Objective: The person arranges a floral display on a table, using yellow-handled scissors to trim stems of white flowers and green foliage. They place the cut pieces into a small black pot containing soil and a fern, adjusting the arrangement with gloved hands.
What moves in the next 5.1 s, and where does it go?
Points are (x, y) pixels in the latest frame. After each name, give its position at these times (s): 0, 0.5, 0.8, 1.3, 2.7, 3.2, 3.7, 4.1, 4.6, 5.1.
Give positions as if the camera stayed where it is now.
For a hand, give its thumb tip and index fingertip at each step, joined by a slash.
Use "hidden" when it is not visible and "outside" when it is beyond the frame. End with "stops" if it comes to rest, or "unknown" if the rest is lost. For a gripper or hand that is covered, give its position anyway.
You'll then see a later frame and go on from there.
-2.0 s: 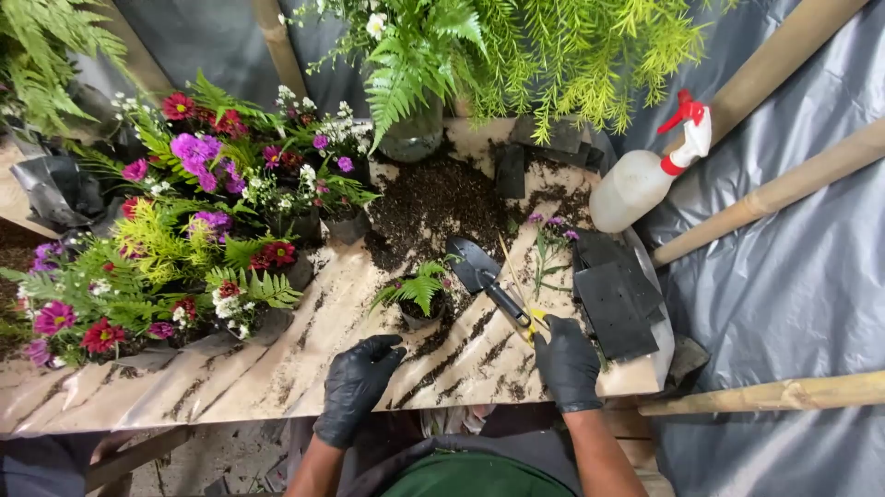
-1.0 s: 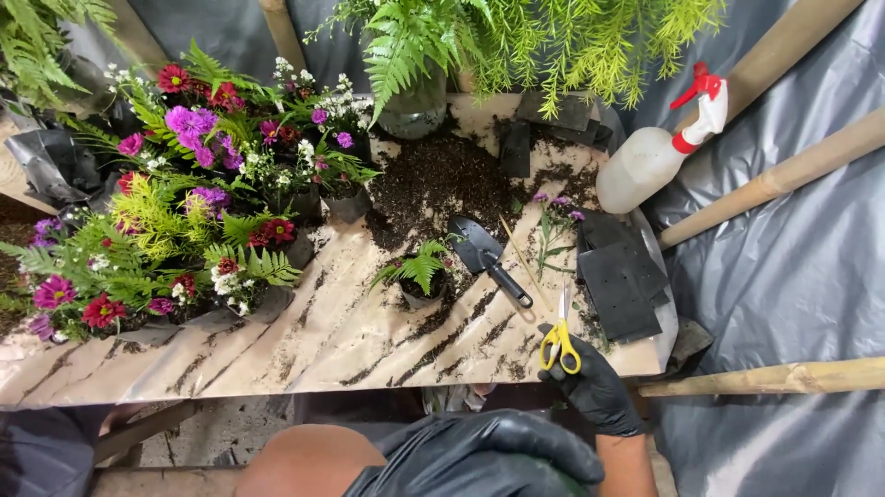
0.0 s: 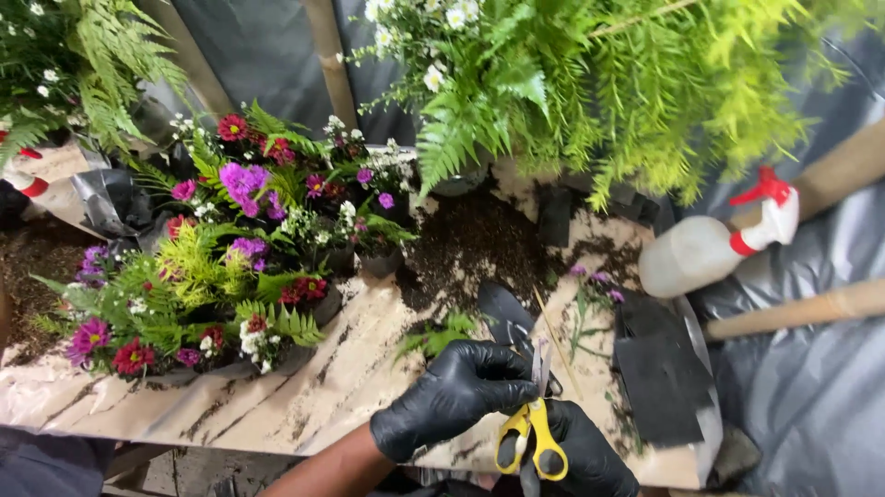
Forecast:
yellow-handled scissors: (535, 421) (503, 305) (502, 278) (495, 286) (414, 187) (398, 76) (400, 45) (384, 53) (367, 95) (358, 84)
sprig of small white flowers: hidden hidden outside outside outside outside outside outside (310, 3) outside
left hand: (538, 391)/(540, 379) outside outside outside outside outside outside (374, 28)/(374, 27) (346, 21)/(340, 45) (370, 2)/(361, 21)
right hand: (542, 446)/(506, 430) (508, 319)/(483, 297) (512, 288)/(485, 282) (493, 306)/(477, 282) (397, 198)/(401, 200) (388, 87)/(401, 91) (379, 48)/(390, 62) (366, 50)/(382, 64) (348, 99)/(356, 108) (345, 82)/(346, 97)

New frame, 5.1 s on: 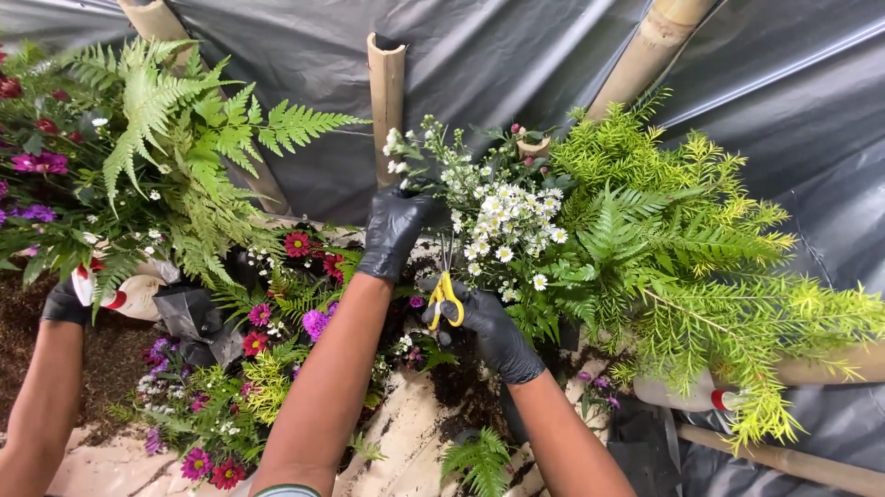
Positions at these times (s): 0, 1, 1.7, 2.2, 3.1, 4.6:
yellow-handled scissors: (444, 290) (453, 276) (465, 303) (456, 302) (443, 276) (450, 280)
sprig of small white flowers: (411, 160) (418, 172) (421, 159) (427, 154) (396, 194) (393, 200)
left hand: (449, 190)/(434, 191) (435, 224)/(431, 221) (451, 195)/(449, 180) (480, 209)/(461, 188) (449, 202)/(439, 200) (426, 221)/(430, 236)
right hand: (440, 304)/(428, 286) (455, 285)/(442, 297) (464, 316)/(450, 304) (452, 318)/(438, 300) (445, 290)/(430, 272) (448, 288)/(444, 293)

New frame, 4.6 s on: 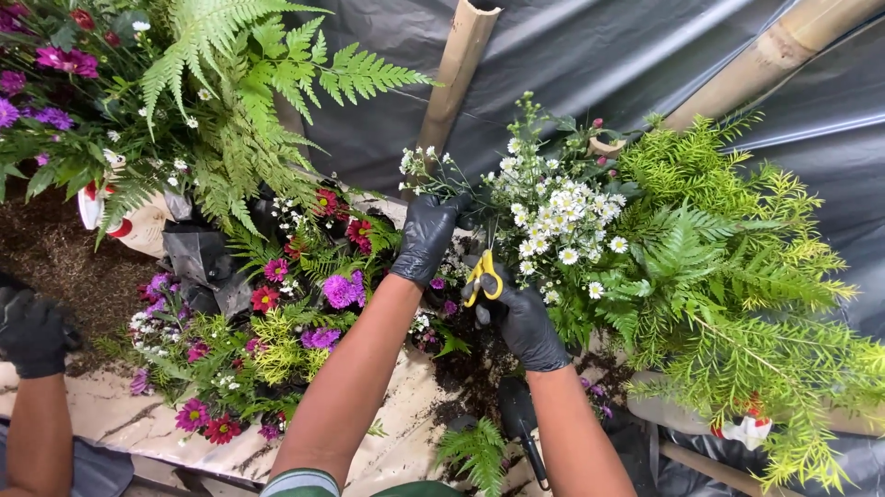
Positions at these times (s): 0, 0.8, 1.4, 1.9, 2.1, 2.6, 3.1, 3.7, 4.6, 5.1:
yellow-handled scissors: (485, 268) (491, 270) (494, 301) (493, 290) (493, 277) (491, 276) (481, 278) (485, 265) (484, 264) (474, 352)
sprig of small white flowers: (434, 174) (444, 202) (436, 247) (429, 208) (431, 197) (425, 196) (417, 228) (410, 234) (403, 227) (367, 230)
left hand: (465, 202)/(465, 219) (469, 233)/(458, 236) (425, 257)/(438, 238) (465, 245)/(456, 233) (465, 228)/(456, 218) (463, 238)/(464, 223) (443, 260)/(455, 245) (435, 261)/(453, 254) (452, 244)/(443, 234) (411, 246)/(398, 242)
right hand: (483, 276)/(476, 280) (487, 282)/(477, 277) (487, 321)/(482, 296) (478, 305)/(478, 286) (488, 304)/(488, 298) (485, 291)/(480, 297) (469, 292)/(470, 275) (479, 280)/(472, 263) (469, 278)/(469, 262) (460, 368)/(454, 336)

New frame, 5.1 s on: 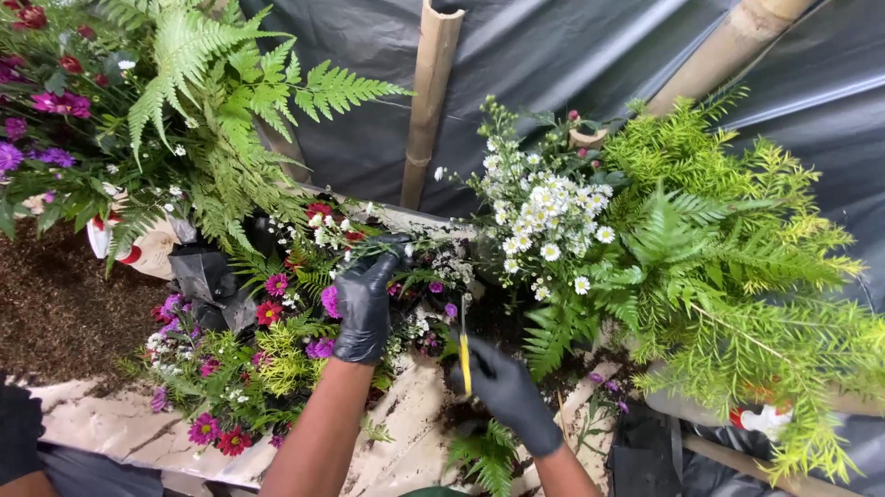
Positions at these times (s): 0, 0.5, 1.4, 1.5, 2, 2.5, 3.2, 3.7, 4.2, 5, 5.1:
yellow-handled scissors: (465, 352) (587, 455) (540, 471) (541, 472) (526, 461) outside outside stops
sprig of small white flowers: (354, 239) (392, 281) (462, 351) (469, 367) (494, 462) (530, 489) outside (537, 478) (515, 457) (505, 457) (504, 460)
left hand: (395, 251)/(388, 248) (434, 301)/(426, 288) (482, 384)/(461, 362) (478, 391)/(459, 406) outside/(499, 481) outside outside (479, 494)/(477, 488) (481, 462)/(480, 454) (471, 434)/(466, 426) (472, 433)/(465, 422)
right hand: (457, 369)/(451, 338) (590, 475)/(591, 435) (538, 491)/(546, 463) (539, 486)/(543, 458) (522, 473)/(529, 453) outside/(528, 487) outside (531, 484)/(541, 474) (514, 459)/(518, 460) (507, 460)/(512, 450) (500, 462)/(510, 452)

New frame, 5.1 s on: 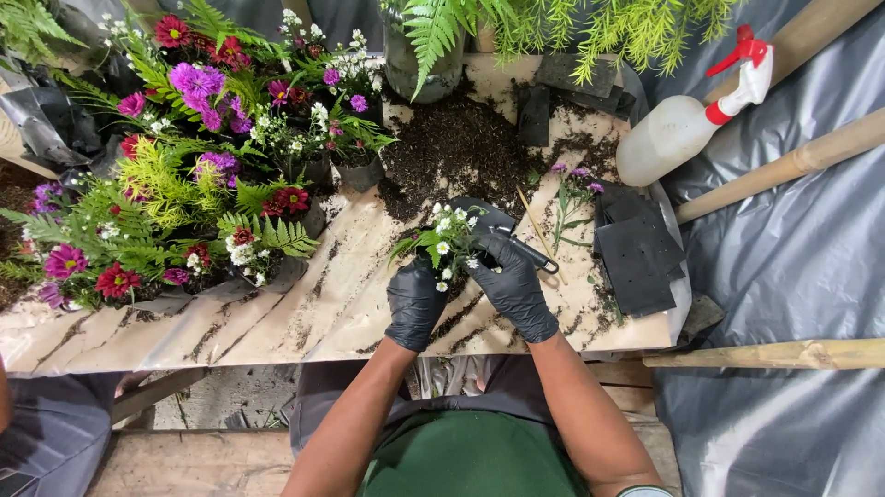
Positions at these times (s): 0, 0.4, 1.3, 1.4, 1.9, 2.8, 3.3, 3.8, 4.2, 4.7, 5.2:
yellow-handled scissors: (516, 287) (516, 287) (516, 287) (516, 287) (516, 287) (516, 287) (510, 281) (515, 300) (526, 298) (558, 293) (534, 225)
sprig of small white flowers: (455, 237) (456, 238) (482, 231) (487, 226) (542, 198) (576, 189) stops
left hand: (445, 281)/(433, 270) (443, 280)/(440, 277) (451, 271)/(445, 274) (456, 269)/(449, 272) (489, 278)/(480, 267) (455, 305)/(449, 297) (472, 315)/(470, 309) (402, 227)/(395, 215) outside outside outside
right hand: (456, 251)/(463, 234) (464, 246)/(469, 227) (471, 249)/(480, 253) (473, 251)/(486, 251) (526, 238)/(530, 231) (568, 258)/(570, 277) (513, 300)/(522, 283) (521, 318)/(533, 285) (530, 317)/(539, 295) (544, 327)/(549, 299) (527, 266)/(532, 238)

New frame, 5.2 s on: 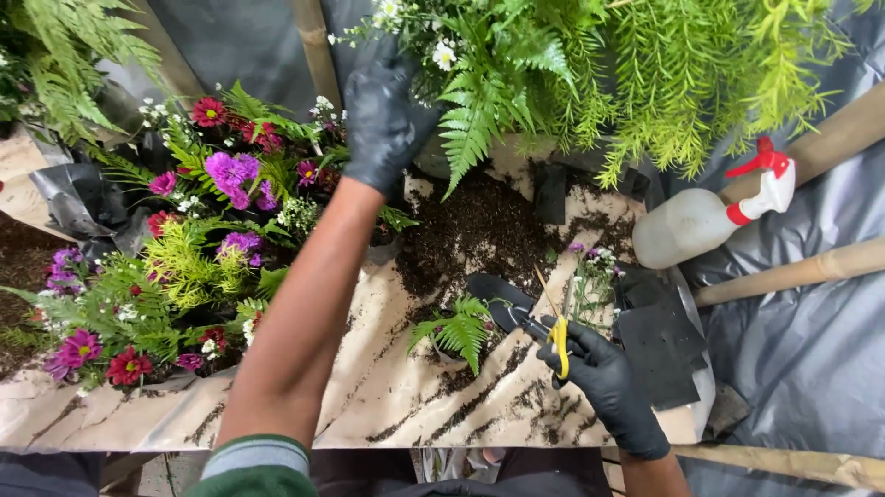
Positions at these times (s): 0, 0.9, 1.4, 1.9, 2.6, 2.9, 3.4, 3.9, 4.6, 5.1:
yellow-handled scissors: (560, 337) (537, 284) (537, 286) (524, 243) (486, 151) (507, 149) (511, 149) (513, 168) (489, 182) (402, 125)
left hand: (455, 97)/(426, 56) (430, 94)/(450, 97) (456, 60)/(449, 29) (426, 56)/(413, 43) (440, 79)/(432, 38) (441, 54)/(427, 42) (413, 49)/(406, 61) (424, 74)/(414, 92) (374, 105)/(363, 104) outside/(334, 1)
right hand: (545, 358)/(549, 325) (529, 311)/(525, 272) (528, 313)/(524, 275) (516, 274)/(507, 236) (484, 183)/(473, 157) (503, 171)/(491, 149) (507, 170)/(497, 148) (511, 189)/(499, 170) (496, 237)/(481, 201) (398, 163)/(399, 156)

